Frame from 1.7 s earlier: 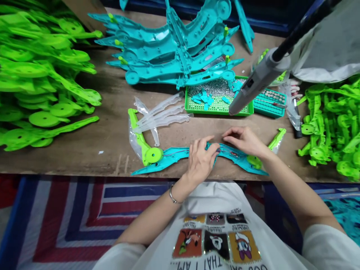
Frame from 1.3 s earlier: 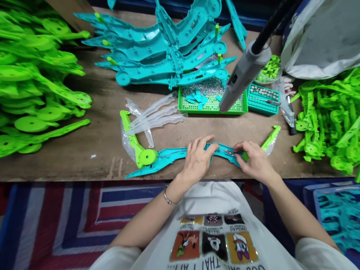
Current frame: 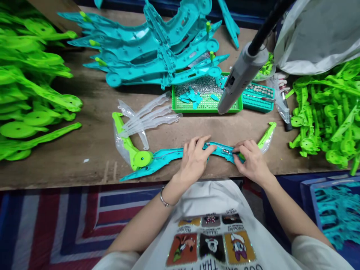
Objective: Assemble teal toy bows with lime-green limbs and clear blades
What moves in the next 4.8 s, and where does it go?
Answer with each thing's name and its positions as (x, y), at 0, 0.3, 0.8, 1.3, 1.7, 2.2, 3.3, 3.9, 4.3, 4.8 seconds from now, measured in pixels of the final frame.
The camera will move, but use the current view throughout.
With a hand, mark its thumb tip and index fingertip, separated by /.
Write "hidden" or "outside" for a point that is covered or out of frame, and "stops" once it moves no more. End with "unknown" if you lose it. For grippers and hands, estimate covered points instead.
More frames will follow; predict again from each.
teal bow cover shell: (166, 62) (166, 62) (166, 62) (166, 62) (166, 62) (166, 62) (166, 62) (166, 60) (130, 43) (145, 151)
left hand: (209, 152)/(216, 147) (209, 151)/(215, 147) (210, 151)/(216, 147) (208, 152)/(216, 145) (209, 152)/(215, 145) (208, 150)/(208, 137) (210, 162)/(210, 152) (211, 163)/(209, 151) (210, 162)/(210, 151) (208, 163)/(208, 158)
right hand: (236, 155)/(233, 154) (237, 154)/(233, 152) (226, 153)/(227, 152) (226, 153)/(226, 155) (233, 160)/(224, 155) (225, 153)/(219, 148) (203, 141)/(189, 134) (165, 51)/(166, 51) (121, 27)/(108, 18) (140, 155)/(113, 144)

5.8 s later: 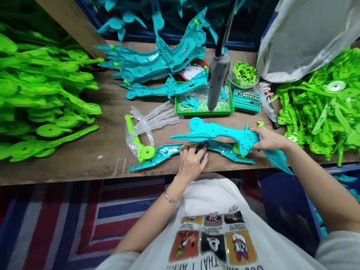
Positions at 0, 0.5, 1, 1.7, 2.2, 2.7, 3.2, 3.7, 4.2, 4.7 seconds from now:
teal bow half with lime-green limbs: (197, 147) (196, 146) (194, 149) (196, 153) (193, 154) (195, 152) stops
teal bow cover shell: (245, 140) (228, 134) (208, 137) (203, 147) (198, 151) stops
bunch of clear plastic blades: (156, 119) (156, 119) (156, 119) (156, 119) (156, 119) (156, 119) (160, 116) (157, 110) (155, 111) (149, 109)
left hand: (206, 155)/(207, 147) (206, 155)/(207, 146) (206, 157)/(205, 153) (208, 162)/(206, 155) (134, 179)/(132, 175) (137, 150)/(131, 147) (148, 127)/(150, 117) (138, 122)/(147, 117) (156, 116)/(161, 112) (200, 147)/(200, 140)
right hand: (252, 148)/(245, 138) (235, 141)/(228, 127) (213, 143)/(204, 130) (206, 152)/(198, 139) (206, 152)/(198, 139) (206, 152)/(196, 138) (209, 151)/(195, 137) (208, 151)/(195, 137) (208, 152)/(196, 136) (200, 169)/(201, 160)

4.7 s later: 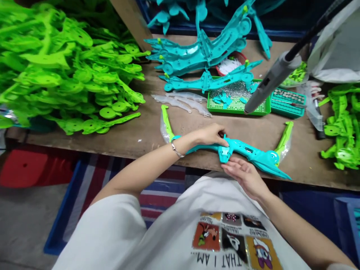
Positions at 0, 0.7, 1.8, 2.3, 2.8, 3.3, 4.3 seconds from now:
teal bow half with lime-green limbs: (225, 149) (227, 145) (222, 140) (224, 137) (223, 137) (221, 138) (220, 139)
teal bow cover shell: (226, 149) (227, 144) (223, 140) (224, 136) (223, 136) (222, 138) (220, 138)
left hand: (229, 146)/(228, 138) (239, 143)/(236, 132) (281, 141)/(257, 145) (286, 142)/(260, 144) (280, 142)/(264, 142) (281, 148)/(264, 145) (272, 148)/(265, 140)
right hand: (229, 169)/(228, 159) (228, 149)/(226, 148) (275, 153)/(270, 151) (286, 157)/(279, 158) (280, 150)/(272, 150) (279, 149)/(270, 150) (263, 168)/(259, 175)

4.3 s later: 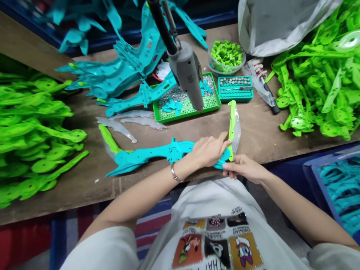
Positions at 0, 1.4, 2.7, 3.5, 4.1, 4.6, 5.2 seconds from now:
teal bow half with lime-green limbs: (174, 152) (169, 150) (165, 151) (162, 148) stops
teal bow cover shell: (174, 151) (169, 149) (165, 150) (162, 147) stops
grey hanging electric screwdriver: (187, 74) (187, 74) (187, 74) (183, 65) (210, 66) (208, 68) (228, 164)
left hand: (230, 142)/(225, 134) (202, 163)/(202, 162) (208, 157)/(204, 155) (202, 153)/(201, 148) stops
right hand: (224, 167)/(226, 173) (223, 172)/(237, 138) (218, 170)/(216, 171) (180, 99)/(177, 77) (193, 78)/(200, 74) (193, 79)/(199, 74) (204, 168)/(203, 156)

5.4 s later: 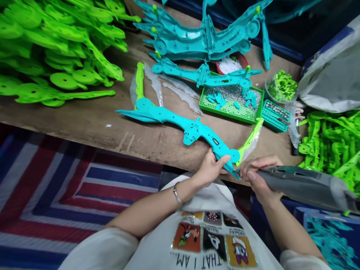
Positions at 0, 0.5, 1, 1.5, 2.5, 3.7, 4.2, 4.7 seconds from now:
teal bow half with lime-green limbs: (192, 132) (193, 132) (192, 131) (193, 131) (192, 131) (215, 148) (213, 153) (220, 158)
teal bow cover shell: (192, 131) (193, 131) (192, 130) (193, 130) (192, 131) (215, 147) (213, 153) (220, 158)
grey hanging electric screwdriver: (301, 186) (290, 178) (287, 97) (282, 94) hidden (264, 105) stops
left hand: (234, 155)/(225, 151) (232, 155)/(225, 152) (231, 155)/(224, 151) (231, 155)/(224, 150) (231, 155)/(225, 152) (153, 118)/(141, 112) (163, 136)/(164, 132) (168, 143)/(173, 137)
right hand: (249, 174)/(257, 167) (241, 178)/(243, 169) (260, 93)/(265, 93) (255, 93)/(262, 91) unknown

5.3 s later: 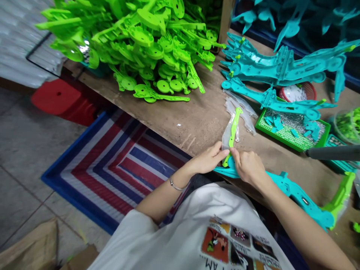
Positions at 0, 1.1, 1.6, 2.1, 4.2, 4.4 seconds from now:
teal bow half with lime-green limbs: (278, 185) (288, 170) (288, 171) (289, 173) (283, 175) (286, 173)
teal bow cover shell: (278, 184) (288, 169) (288, 170) (289, 172) (283, 175) (286, 173)
grey hanging electric screwdriver: (337, 153) (337, 153) (337, 153) outside (264, 159) (345, 158)

